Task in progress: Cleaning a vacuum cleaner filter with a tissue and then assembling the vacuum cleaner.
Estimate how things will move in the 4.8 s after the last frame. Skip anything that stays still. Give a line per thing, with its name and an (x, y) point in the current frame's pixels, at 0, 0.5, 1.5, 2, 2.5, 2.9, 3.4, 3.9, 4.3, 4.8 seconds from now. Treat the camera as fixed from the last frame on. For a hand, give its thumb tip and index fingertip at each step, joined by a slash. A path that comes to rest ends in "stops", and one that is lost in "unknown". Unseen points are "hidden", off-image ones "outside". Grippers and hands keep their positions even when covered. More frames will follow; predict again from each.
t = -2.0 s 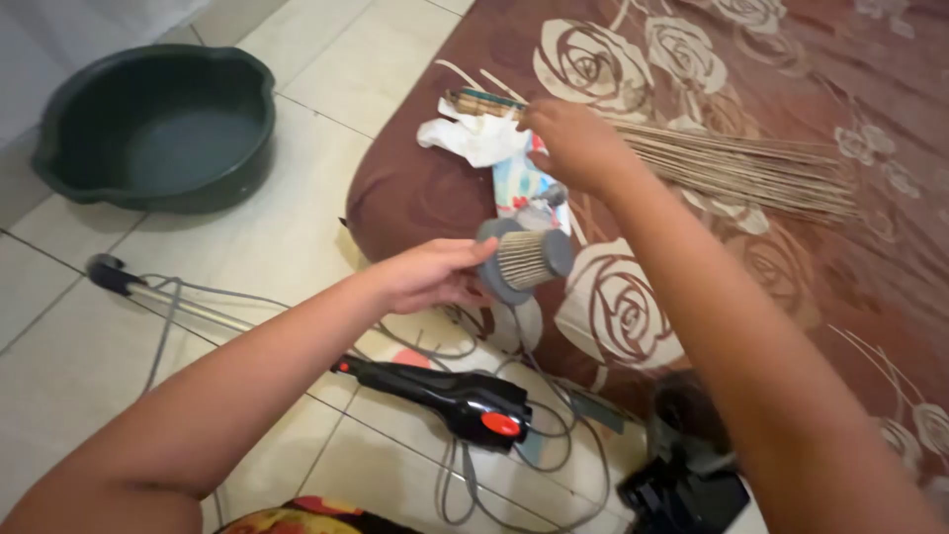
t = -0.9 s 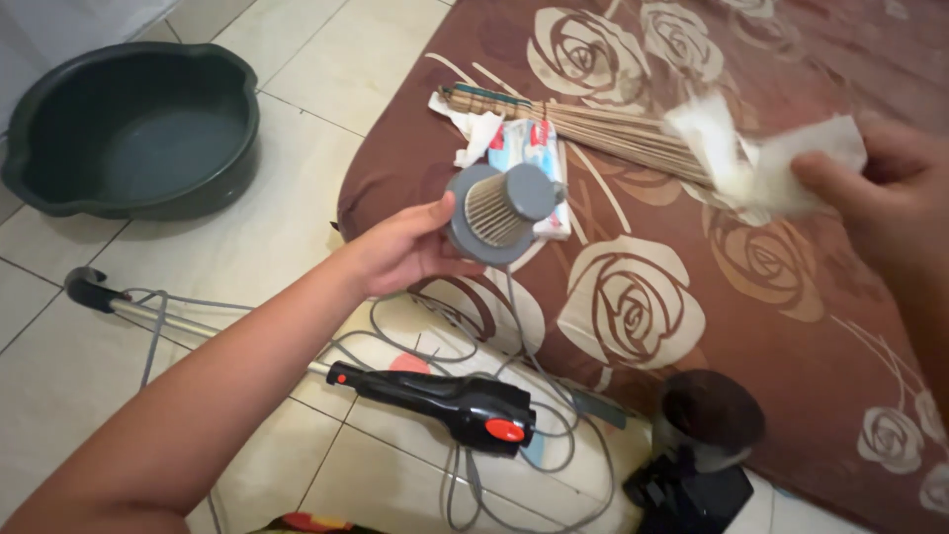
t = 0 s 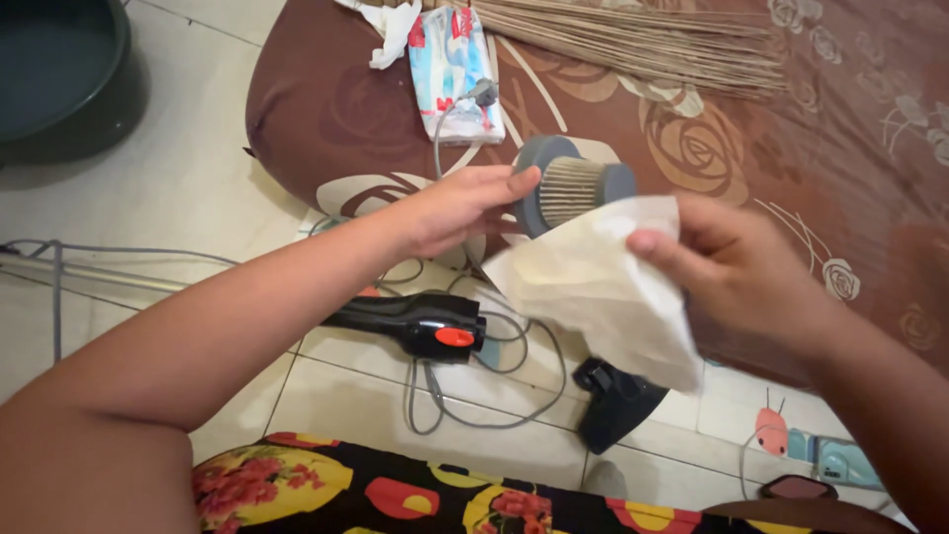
grey pleated vacuum filter: (569, 188) (572, 223) (584, 257) (589, 253) (598, 267) (612, 251) (632, 254) (633, 257) (673, 262) (692, 260)
white tissue sheet: (601, 285) (628, 262) (606, 259) (630, 245) (641, 258) (641, 245) (639, 254) (643, 259) (688, 255) (696, 256)
left hand: (531, 170)/(555, 192) (548, 201)/(573, 233) (548, 209)/(579, 251) (555, 208)/(592, 246) (560, 213)/(597, 254) (565, 122)/(547, 62) (613, 322)/(626, 186) (596, 314)/(625, 187) (605, 333)/(628, 164) (678, 312)/(711, 198)
right hand: (634, 249)/(611, 244) (674, 190)/(669, 192) (608, 306)/(605, 212) (599, 308)/(629, 188) (611, 354)/(608, 207) (609, 320)/(626, 190) (595, 322)/(625, 196) (601, 322)/(654, 204) (660, 322)/(682, 210) (641, 316)/(658, 252)

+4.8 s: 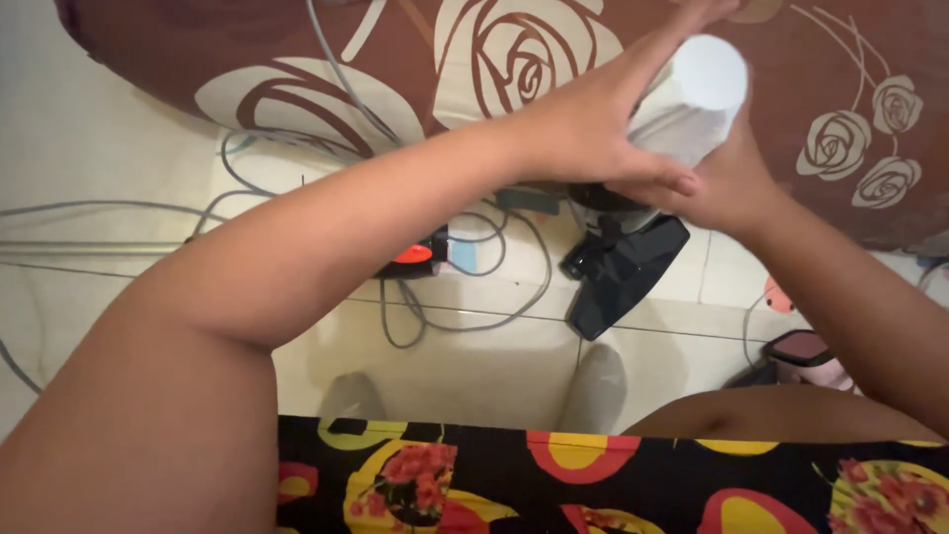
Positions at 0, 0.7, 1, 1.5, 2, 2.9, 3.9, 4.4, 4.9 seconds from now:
grey pleated vacuum filter: (685, 107) (647, 104) (652, 96) (636, 75) (636, 76) (626, 91) (614, 86) (612, 97) (626, 133)
white tissue sheet: (691, 101) (668, 90) (682, 81) (686, 68) (686, 74) (643, 69) (637, 60) (617, 131) (629, 169)
left hand: (664, 187)/(709, 0) (653, 156)/(633, 72) (667, 170)/(678, 72) (674, 134)/(682, 59) (650, 155)/(626, 12) (655, 156)/(620, 18) (655, 143)/(607, 26) (641, 162)/(610, 49) (644, 212)/(632, 82)
right hand: (621, 195)/(641, 101) (610, 178)/(635, 99) (620, 191)/(639, 125) (626, 202)/(651, 84) (760, 118)/outside (641, 117)/(663, 24) (655, 116)/(654, 55) (670, 143)/(640, 71) (663, 177)/(646, 140)

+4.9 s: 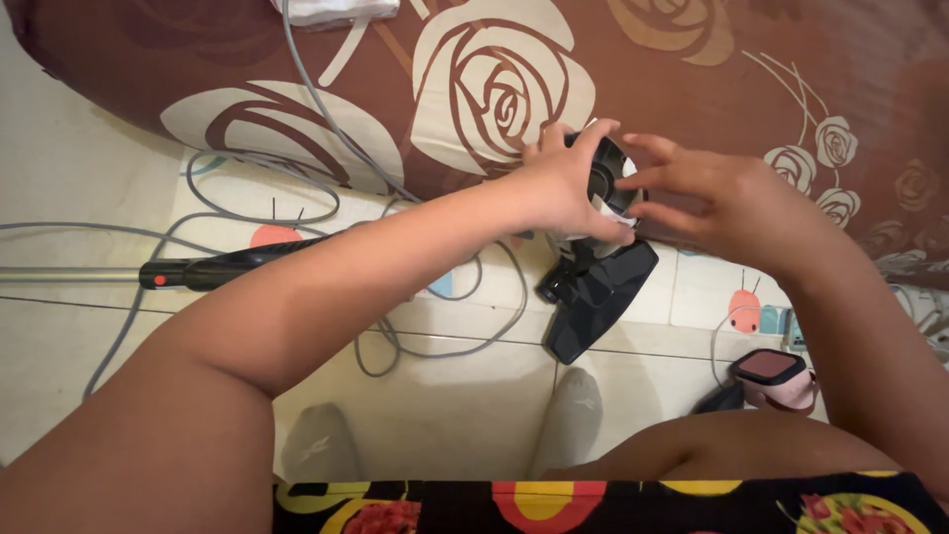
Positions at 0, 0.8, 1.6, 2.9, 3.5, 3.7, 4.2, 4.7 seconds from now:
grey pleated vacuum filter: (608, 171) (607, 179) (588, 187) (588, 193) (589, 198) (591, 198) (578, 198) (574, 193)
white tissue sheet: (611, 205) (610, 207) (611, 214) (616, 224) (624, 222) (625, 219) (616, 217) (609, 220)
left hand: (624, 246)/(613, 120) (644, 227)/(589, 125) (561, 198)/(591, 140) (568, 244)/(600, 149) (532, 229)/(566, 215) (550, 236)/(570, 215) (570, 250)/(580, 227) (578, 252)/(589, 230)
right hand: (644, 216)/(628, 180) (648, 217)/(639, 191) (653, 211)/(641, 193) (655, 234)/(646, 197) (656, 215)/(643, 198) (667, 196)/(635, 187) (661, 194)/(646, 171) (636, 226)/(627, 203)

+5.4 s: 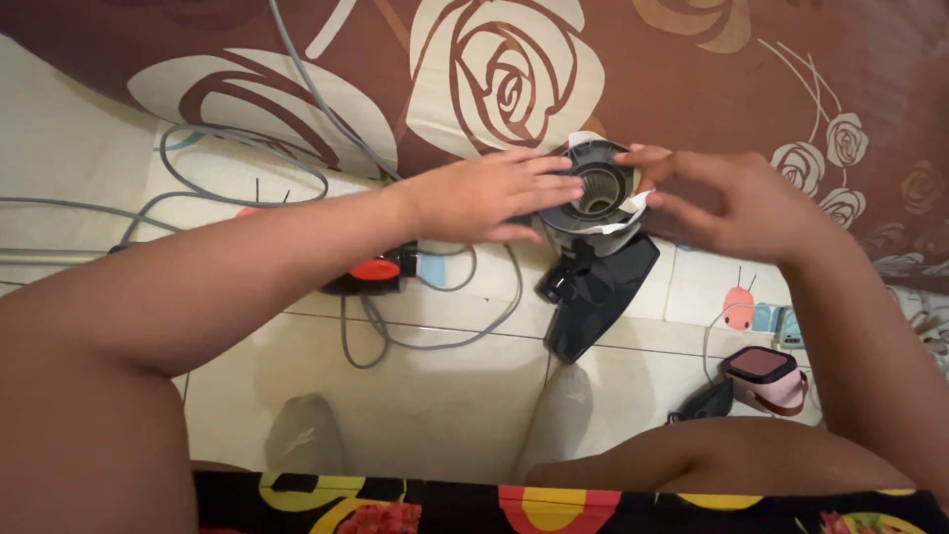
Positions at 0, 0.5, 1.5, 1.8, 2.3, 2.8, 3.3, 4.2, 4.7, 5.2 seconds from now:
grey pleated vacuum filter: (595, 188) (598, 187) (595, 169) (585, 179) (597, 186) (613, 196) (663, 222) (613, 238) (643, 250) (656, 232)
white tissue sheet: (629, 211) (632, 212) (615, 134) (618, 140) (616, 144) (654, 157) (712, 194) (658, 208) (597, 210) (590, 237)
dark dust canister with floor nozzle: (599, 264) (599, 264) (599, 264) (599, 264) (599, 264) (584, 265) (633, 260) (598, 272) (620, 263) (620, 271)
left hand: (536, 244)/(580, 192) (583, 254)/(615, 209) (647, 178)/(611, 122) (547, 113)/(548, 102) (572, 147)/(575, 140) (624, 149)/(630, 148) (654, 195)/(671, 185) (605, 206)/(603, 186) (597, 312)/(629, 175) (595, 311)/(621, 173)
right hand: (650, 206)/(644, 187) (655, 184)/(644, 179) (646, 220)/(627, 164) (615, 245)/(631, 184) (605, 235)/(633, 173) (629, 250)/(622, 210) (644, 289)/(643, 225) (629, 229)/(666, 191) (648, 240)/(654, 193) (661, 222)/(659, 171)

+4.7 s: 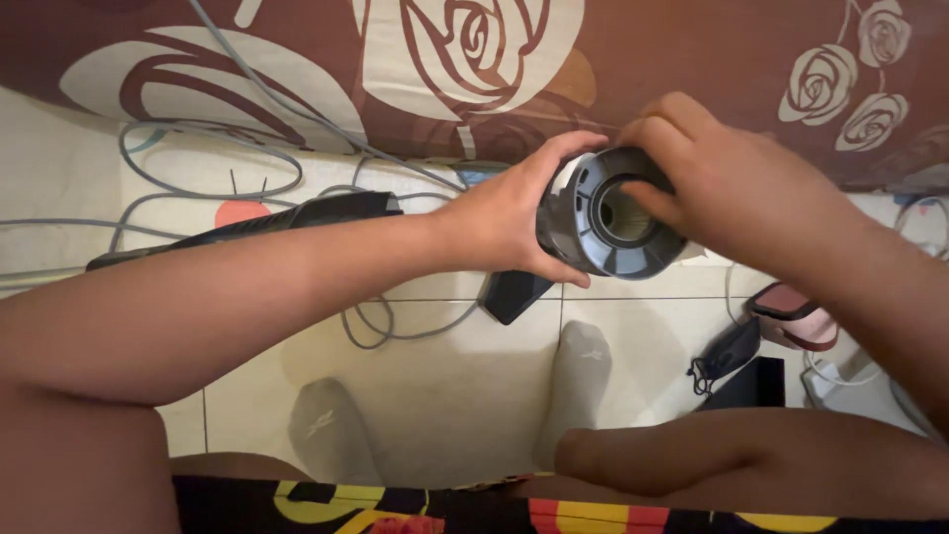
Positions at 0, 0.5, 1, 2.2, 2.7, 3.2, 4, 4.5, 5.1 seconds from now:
grey pleated vacuum filter: (624, 212) (633, 191) (638, 181) (610, 189) (654, 180) (631, 180) (595, 200) (583, 201) (586, 211)
white tissue sheet: (569, 175) (562, 206) (592, 244) (654, 142) (569, 208) (551, 206) (617, 134) (647, 142) (622, 160)
dark dust canister with floor nozzle: (560, 237) (561, 246) (558, 248) (549, 248) (550, 245) (543, 245) (541, 253) (530, 256) (539, 257)
left hand: (582, 285)/(599, 132) (579, 285)/(590, 130) (581, 290)/(593, 129) (573, 283)/(585, 130) (574, 278)/(588, 126) (569, 276)/(587, 126) (575, 277)/(590, 123) (573, 277)/(590, 122) (559, 290)/(590, 128)
right hand: (629, 200)/(630, 147) (637, 179)/(627, 123) (641, 163)/(656, 120) (669, 258)/(630, 217) (732, 233)/(706, 205) (744, 157)/(713, 136) (696, 202)/(642, 175) (614, 262)/(588, 211) (633, 232)/(613, 234)

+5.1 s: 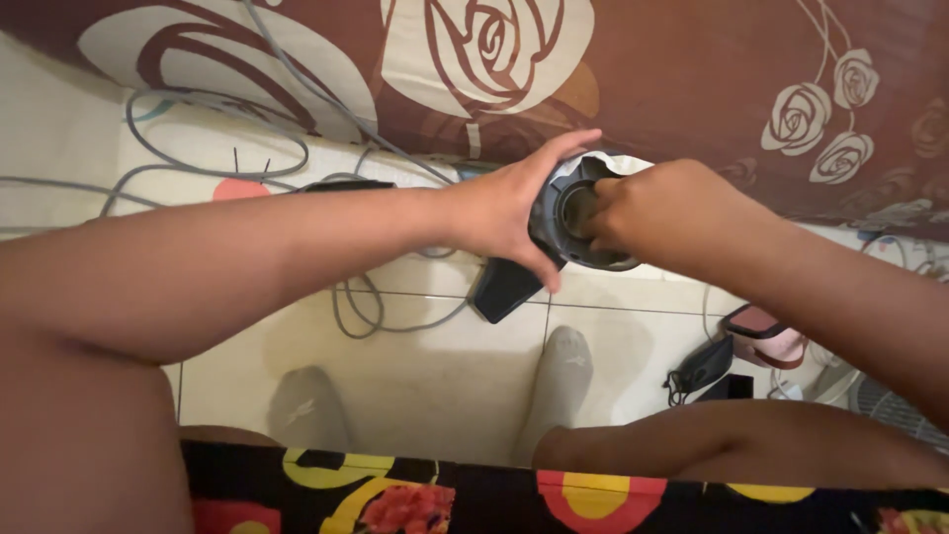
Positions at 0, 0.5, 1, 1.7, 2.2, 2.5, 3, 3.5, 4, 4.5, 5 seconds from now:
grey pleated vacuum filter: (586, 211) (593, 181) (597, 173) (667, 66) (629, 96) (642, 134) (726, 178) (721, 190) (727, 162) (636, 190) (650, 205)
white tissue sheet: (623, 165) (603, 134) (609, 124) (705, 3) (637, 53) (636, 103) (711, 139) (729, 124) (681, 218) (655, 150) (649, 151)
dark dust canister with floor nozzle: (552, 237) (554, 225) (555, 216) (599, 146) (571, 178) (553, 199) (592, 231) (608, 222) (598, 222) (552, 237) (546, 236)
left hand: (556, 284)/(596, 130) (551, 239)/(597, 113) (547, 233)/(598, 112) (628, 114)/(625, 63) (621, 97)/(586, 117) (638, 119)/(583, 133) (699, 201)/(618, 177) (631, 252)/(650, 163) (604, 275)/(649, 130) (553, 268)/(600, 143) (565, 275)/(605, 142)
right hand: (629, 234)/(610, 235) (613, 228)/(591, 197) (625, 211)/(609, 194) (804, 4)/outside (716, 67)/(683, 55) (738, 108)/(706, 96) (783, 221)/(737, 205) (800, 221)/(753, 209) (812, 187)/(776, 165) (670, 245)/(649, 216) (696, 259)/(683, 227)

